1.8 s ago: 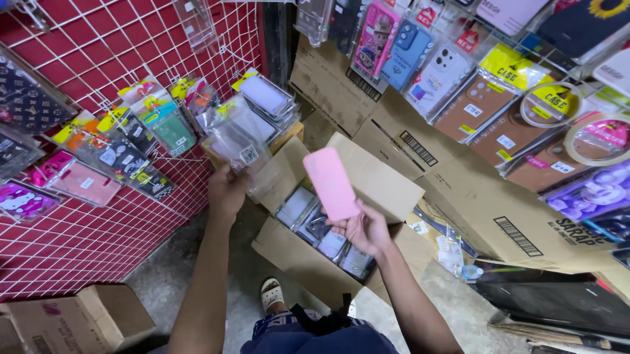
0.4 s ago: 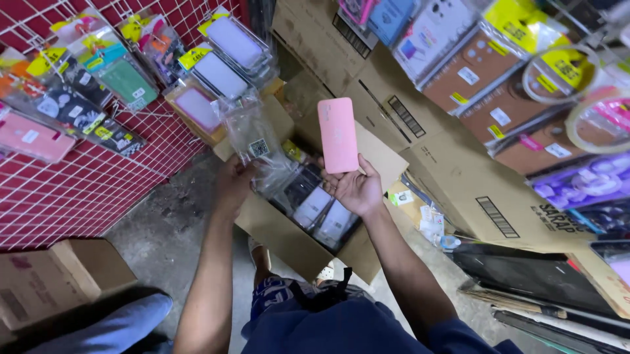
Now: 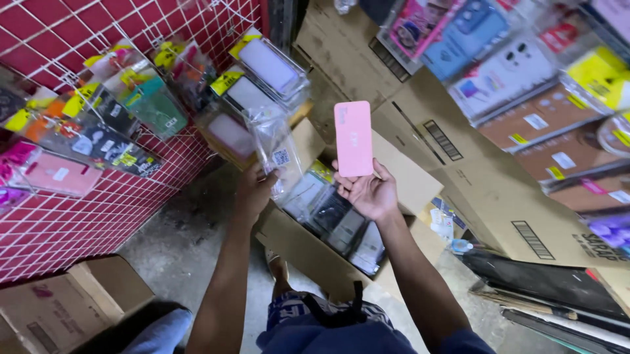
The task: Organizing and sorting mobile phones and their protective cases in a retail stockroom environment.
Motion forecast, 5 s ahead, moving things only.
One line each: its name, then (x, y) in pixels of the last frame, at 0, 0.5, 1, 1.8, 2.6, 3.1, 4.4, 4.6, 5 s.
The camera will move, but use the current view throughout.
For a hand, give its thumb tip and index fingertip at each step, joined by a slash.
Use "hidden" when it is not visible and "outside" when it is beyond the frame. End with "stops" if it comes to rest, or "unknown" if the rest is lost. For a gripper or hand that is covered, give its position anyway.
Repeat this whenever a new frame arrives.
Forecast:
pink phone case: (353, 139) (277, 105) (246, 96) (250, 92) (245, 90) (240, 81) (243, 89) stops
clear plastic sleeve with QR code: (275, 152) (254, 113) (235, 96) (244, 95) (242, 92) (239, 84) hidden hidden hidden
blue printed phone case: hidden hidden hidden hidden hidden hidden (367, 232) (357, 227) (333, 230)
clear plastic sleeve with barcode: hidden hidden hidden hidden hidden hidden (368, 229) (358, 224) (332, 224)
left hand: (278, 173)/(277, 165) (266, 151)/(257, 122) (252, 115)/(239, 99) (250, 104)/(243, 110) (256, 118)/(255, 92) (255, 102)/(244, 77) (354, 244)/(347, 235) (347, 238)/(337, 232) (331, 247)/(322, 232)
right hand: (374, 158)/(346, 154) (272, 141)/(285, 119) (245, 123)/(255, 95) (270, 110)/(262, 102) (273, 113)/(264, 105) (267, 107)/(265, 98) (367, 256)/(367, 254) (368, 259)/(369, 251) (353, 255)/(348, 253)

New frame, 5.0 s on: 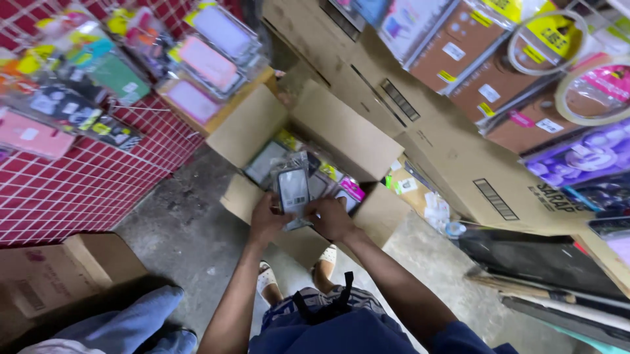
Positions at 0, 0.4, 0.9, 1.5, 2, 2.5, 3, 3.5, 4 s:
blue printed phone case: (293, 195) (253, 181) (237, 151) (244, 102) (278, 99) (287, 104) (263, 95) (282, 112) (310, 116)
clear plastic sleeve with barcode: (292, 189) (250, 175) (233, 142) (235, 92) (266, 89) (258, 76) (213, 49) (189, 36) (248, 94)
left hand: (293, 213)/(285, 199) (256, 199)/(242, 184) (240, 168)/(226, 149) (252, 123)/(232, 123) (290, 121)/(273, 115) (262, 101)/(255, 99) (226, 79)/(220, 80) (188, 51)/(181, 51) (246, 112)/(246, 111)
right hand: (313, 219)/(307, 218) (274, 205)/(267, 202) (255, 196)/(248, 192) (285, 141)/(282, 137) (309, 133)/(307, 132) (314, 135)/(312, 134) (265, 130)/(287, 88) (288, 144)/(294, 109) (333, 129)/(302, 129)

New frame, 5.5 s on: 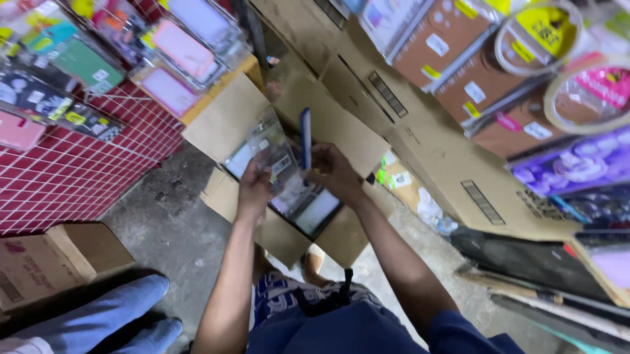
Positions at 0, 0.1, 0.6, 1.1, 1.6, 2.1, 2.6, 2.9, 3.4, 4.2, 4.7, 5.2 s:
blue printed phone case: (306, 144) (283, 138) (194, 86) (162, 32) (183, 40) (186, 44) (182, 50) stops
clear plastic sleeve with barcode: (274, 155) (262, 142) (175, 73) (149, 24) (177, 40) (183, 45) (185, 51) (185, 51) (185, 51) hidden hidden hidden
black phone case: (318, 211) (318, 211) (318, 211) (318, 211) (318, 211) (318, 211) (318, 211) (318, 211) (321, 206) (309, 199) (271, 182) (239, 131)
clear sleeve with magenta header: (321, 208) (321, 208) (321, 208) (321, 208) (321, 208) (321, 208) (321, 208) (321, 208) (325, 200) (307, 189) (263, 174) (228, 122)
left hand: (269, 169)/(269, 152) (264, 162)/(262, 143) (199, 99)/(183, 78) (158, 40)/(145, 29) (185, 52)/(167, 41) (193, 60)/(167, 47) (195, 85)/(177, 69) (240, 144)/(239, 139) (312, 221)/(307, 209) (304, 209)/(300, 204) (273, 195)/(269, 194) (245, 146)/(240, 152)
right hand: (306, 176)/(311, 151) (285, 174)/(295, 143) (197, 118)/(201, 87) (201, 66)/(196, 53) (211, 65)/(205, 52) (215, 60)/(211, 49) (257, 105)/(261, 97) (296, 165)/(299, 160) (325, 219)/(323, 210) (323, 228)/(321, 223) (310, 215)/(305, 211) (280, 159)/(280, 151)

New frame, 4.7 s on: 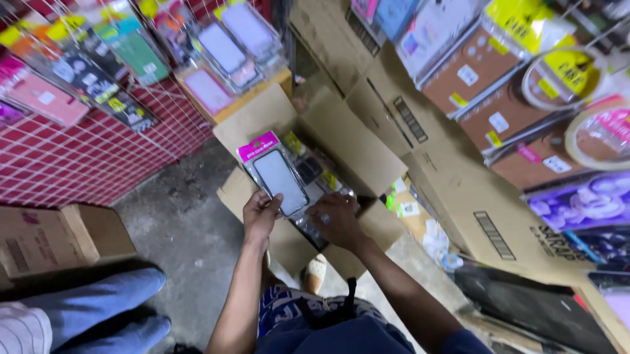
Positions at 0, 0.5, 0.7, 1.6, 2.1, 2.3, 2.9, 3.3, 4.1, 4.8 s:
black phone case: (281, 182) (256, 124) (254, 103) (283, 94) (288, 116) (291, 131) (341, 159) (366, 155) (299, 115) (259, 100)
clear sleeve with magenta header: (274, 173) (248, 116) (246, 94) (272, 65) (268, 78) (259, 87) (258, 102) (278, 137) (241, 133) (230, 107)
left hand: (280, 196)/(277, 194) (261, 142)/(256, 147) (259, 122)/(253, 128) (269, 89)/(269, 87) (272, 107)/(268, 108) (267, 116)/(264, 116) (260, 135)/(258, 132) (275, 162)/(276, 153) (234, 149)/(239, 142) (226, 127)/(233, 117)
right hand: (314, 220)/(310, 216) (293, 160)/(294, 153) (288, 141)/(292, 136) (302, 135)/(298, 137) (287, 157)/(311, 128) (294, 171)/(310, 145) (345, 193)/(344, 173) (388, 179)/(361, 168) (321, 139)/(295, 129) (257, 132)/(268, 118)

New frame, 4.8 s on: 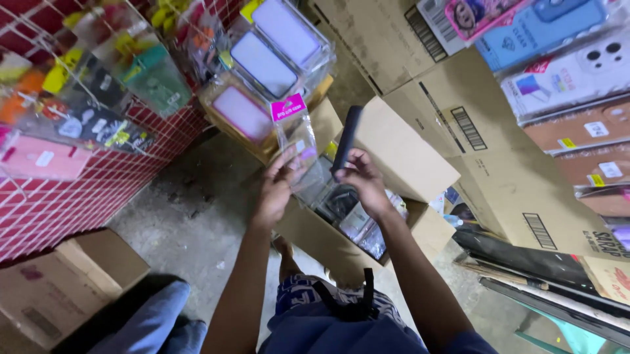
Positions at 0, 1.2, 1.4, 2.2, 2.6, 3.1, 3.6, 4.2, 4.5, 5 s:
black phone case: (346, 141) (279, 12) (283, 9) (275, 16) stops
clear sleeve with magenta header: (298, 141) (265, 1) outside (267, 9) stops
dark phone case with sticker pattern: (372, 231) (372, 231) (372, 231) (372, 231) (372, 231) (363, 224) (374, 225) (367, 201) (345, 195) (313, 180)
clear plastic sleeve with white label: (373, 229) (373, 229) (373, 229) (373, 229) (373, 229) (365, 220) (374, 221) (367, 196) (342, 189) (305, 175)
left hand: (295, 164)/(296, 148) (281, 24)/(265, 12) (286, 23)/(270, 17) (317, 132)/(316, 127) (340, 213)/(334, 206) (358, 239)/(348, 219) (364, 234)/(357, 226) (362, 221)/(354, 218) (344, 217)/(339, 219) (320, 202)/(316, 205)
right hand: (341, 175)/(346, 153) (309, 46)/(307, 29) (315, 39)/(310, 21) (363, 140)/(364, 137) (361, 216)/(359, 212) (382, 226)/(380, 200) (392, 229)/(388, 216) (386, 237)/(387, 239) (368, 229)/(366, 225) (340, 206)/(338, 197)

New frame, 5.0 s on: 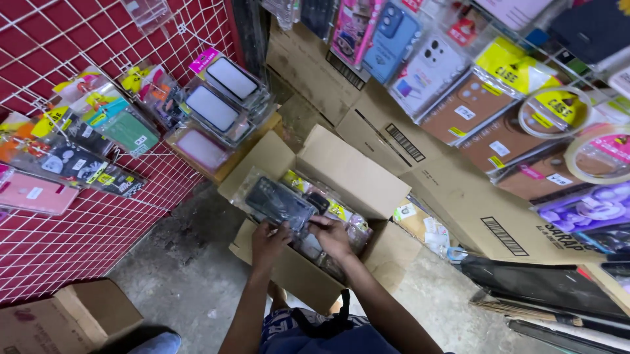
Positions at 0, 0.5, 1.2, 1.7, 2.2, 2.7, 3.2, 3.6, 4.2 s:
dark phone case with sticker pattern: (281, 205) (287, 194) (338, 210) (379, 241) (399, 236) (359, 230) (326, 233) (332, 228) (322, 214)
clear plastic sleeve with white label: (273, 201) (264, 179) (292, 179) (297, 197) (319, 215) (294, 223) (267, 226) (273, 218) (307, 208)
left hand: (285, 223)/(282, 226) (275, 199)/(273, 203) (297, 202)/(295, 208) (289, 212)/(289, 218) (308, 235)/(309, 229) (282, 236)/(284, 232) (261, 239)/(264, 234) (264, 229)/(265, 223) (295, 222)/(293, 206)
right hand: (310, 227)/(308, 220) (316, 215)/(317, 209) (335, 239)/(352, 203) (386, 242)/(366, 241) (403, 237)/(375, 244) (375, 233)/(346, 233) (351, 244)/(321, 238) (353, 236)/(323, 230) (313, 241)/(324, 217)

